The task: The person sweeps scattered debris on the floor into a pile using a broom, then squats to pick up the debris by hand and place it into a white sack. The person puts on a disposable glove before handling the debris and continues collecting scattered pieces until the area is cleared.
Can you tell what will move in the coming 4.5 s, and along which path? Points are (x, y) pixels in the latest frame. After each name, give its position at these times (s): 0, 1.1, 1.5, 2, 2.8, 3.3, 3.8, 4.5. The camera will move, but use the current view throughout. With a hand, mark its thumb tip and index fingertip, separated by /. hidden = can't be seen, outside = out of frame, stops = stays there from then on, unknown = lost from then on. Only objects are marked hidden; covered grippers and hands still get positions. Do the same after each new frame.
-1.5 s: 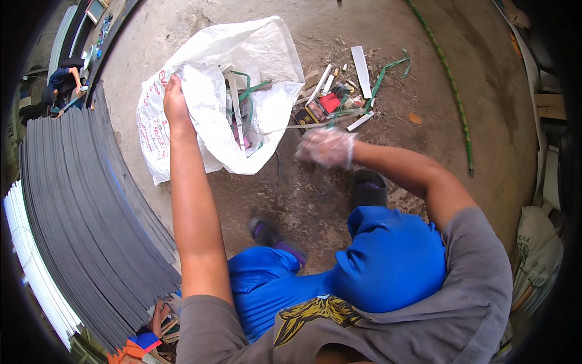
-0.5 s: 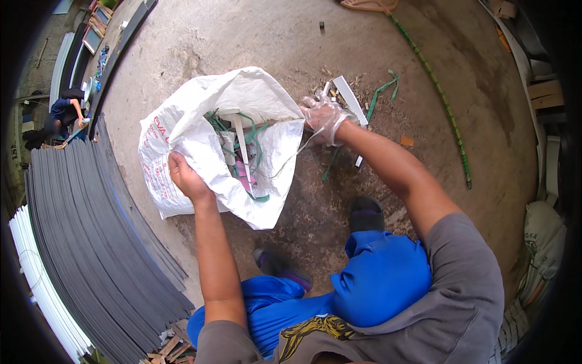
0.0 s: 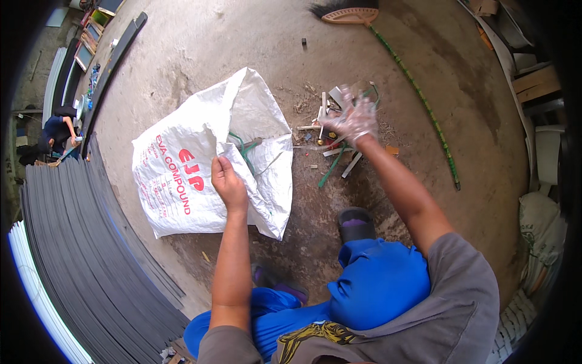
white woven sack with red print: (214, 162) (212, 163) (213, 161) (220, 154) (208, 173) (182, 190) (182, 187) (212, 179)
left hand: (222, 156)/(232, 166) (244, 148)/(245, 143) (242, 145)/(247, 144) (237, 141)/(246, 146) (157, 182)/(173, 166) (114, 202)/(129, 188) (115, 204)/(128, 187) (155, 173)/(163, 158)
right hand: (323, 122)/(346, 86) (228, 163)/(229, 152) (311, 109)/(320, 85) (353, 81)/(371, 70) (293, 135)/(275, 116) (288, 156)/(266, 143) (301, 153)/(286, 146) (276, 220)/(267, 215)

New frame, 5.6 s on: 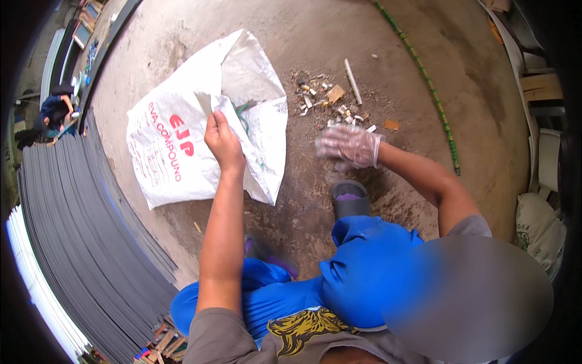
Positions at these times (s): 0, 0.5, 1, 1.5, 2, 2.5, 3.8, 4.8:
white woven sack with red print: (209, 127) (213, 126) (212, 121) (207, 124) (203, 125) (204, 122) (203, 124) (195, 132)
pile of small scraps and debris: (335, 100) (335, 100) (335, 100) (314, 100) (316, 106) (313, 104) (343, 106) (343, 106)
left hand: (216, 111)/(230, 119) (223, 109)/(239, 112) (225, 108)/(241, 110) (230, 110)/(242, 120) (231, 110)/(245, 119) (236, 111)/(249, 121) (233, 109)/(243, 103) (123, 149)/(139, 127)
right hand: (338, 169)/(319, 150) (369, 113)/(383, 91) (361, 65)/(380, 50) (301, 83)/(303, 59) (323, 121)/(318, 81) (319, 131)/(309, 88) (216, 85)/(225, 83) (283, 130)/(283, 107)

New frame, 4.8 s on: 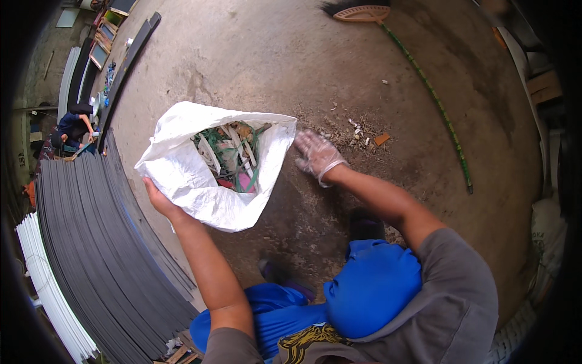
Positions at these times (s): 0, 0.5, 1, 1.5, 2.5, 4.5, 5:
white woven sack with red print: (214, 164) (213, 169) (217, 163) (212, 163) (199, 153) (193, 165) (195, 166)
pile of small scraps and debris: (360, 134) (360, 134) (360, 134) (360, 134) (360, 134) (344, 146) (335, 153)
left hand: (145, 178)/(159, 158) (142, 189)/(157, 168) (149, 177)/(164, 156) (152, 179)/(163, 160) (166, 161)/(177, 146) (193, 152)/(208, 141) (198, 155)/(213, 144)
right hand: (299, 160)/(297, 137) (275, 153)/(269, 140) (285, 128)/(282, 108) (289, 112)/(294, 91) (326, 122)/(318, 83) (328, 162)/(352, 119) (317, 152)/(320, 146)

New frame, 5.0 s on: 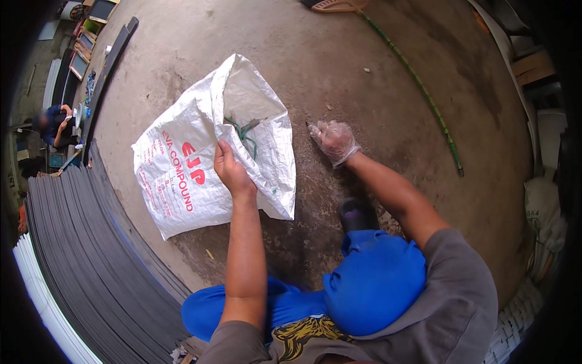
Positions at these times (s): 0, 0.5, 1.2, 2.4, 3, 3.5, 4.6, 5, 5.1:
pile of small scraps and debris: (327, 136) (336, 118) hidden hidden hidden hidden hidden hidden hidden
right hand: (316, 135)/(318, 130) (327, 116)/(331, 115) (219, 150)/(214, 136) (308, 145)/(324, 110) (310, 116)/(303, 102) (322, 143)/(313, 121) (316, 108)/(321, 109) (221, 148)/(221, 146) (221, 155)/(216, 151)

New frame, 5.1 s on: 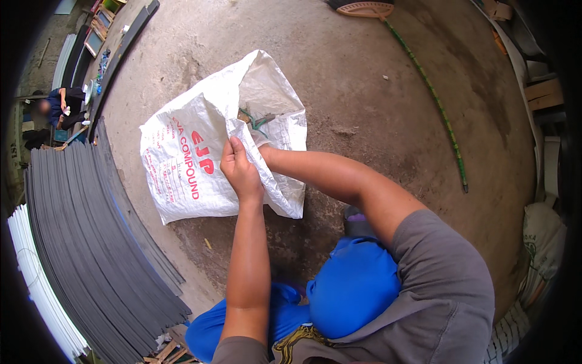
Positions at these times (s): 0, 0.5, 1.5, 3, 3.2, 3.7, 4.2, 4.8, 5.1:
white woven sack with red print: (224, 146) (218, 151) (222, 148) (211, 158) (223, 146) (218, 151) stops
right hand: (226, 153)/(221, 149) (303, 131)/(311, 111) (307, 114)/(304, 100) (272, 115)/(273, 117) (227, 149)/(225, 142) (303, 134)/(314, 118) (325, 138)/(336, 140) (237, 149)/(237, 144) (239, 150)/(236, 143)

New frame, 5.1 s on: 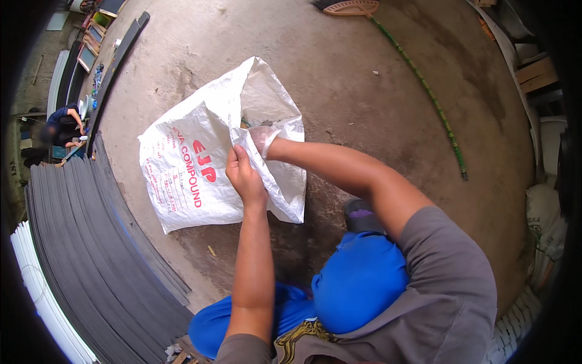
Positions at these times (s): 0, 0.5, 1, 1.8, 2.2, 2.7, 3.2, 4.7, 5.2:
white woven sack with red print: (221, 153) (225, 152) (225, 150) (224, 157) (219, 157) (221, 156) (226, 152) (173, 183) (88, 192)
broom with green handle: (417, 74) (417, 74) (417, 74) (417, 74) (417, 74) (417, 74) (417, 74) (455, 53) hidden
left hand: (235, 147)/(249, 143) (244, 139)/(258, 139) (241, 142)/(255, 144) (238, 139)/(255, 137) (237, 142)/(251, 136) (242, 140)/(257, 138) (248, 135)/(260, 132) (125, 205)/(136, 189) (55, 234)/(62, 212)
right hand: (242, 152)/(240, 145) (346, 178)/(335, 159) (318, 135)/(333, 124) (245, 152)/(242, 146) (244, 153)/(241, 146) (274, 136)/(275, 134) (305, 123)/(305, 113) (493, 174)/(496, 176) unknown

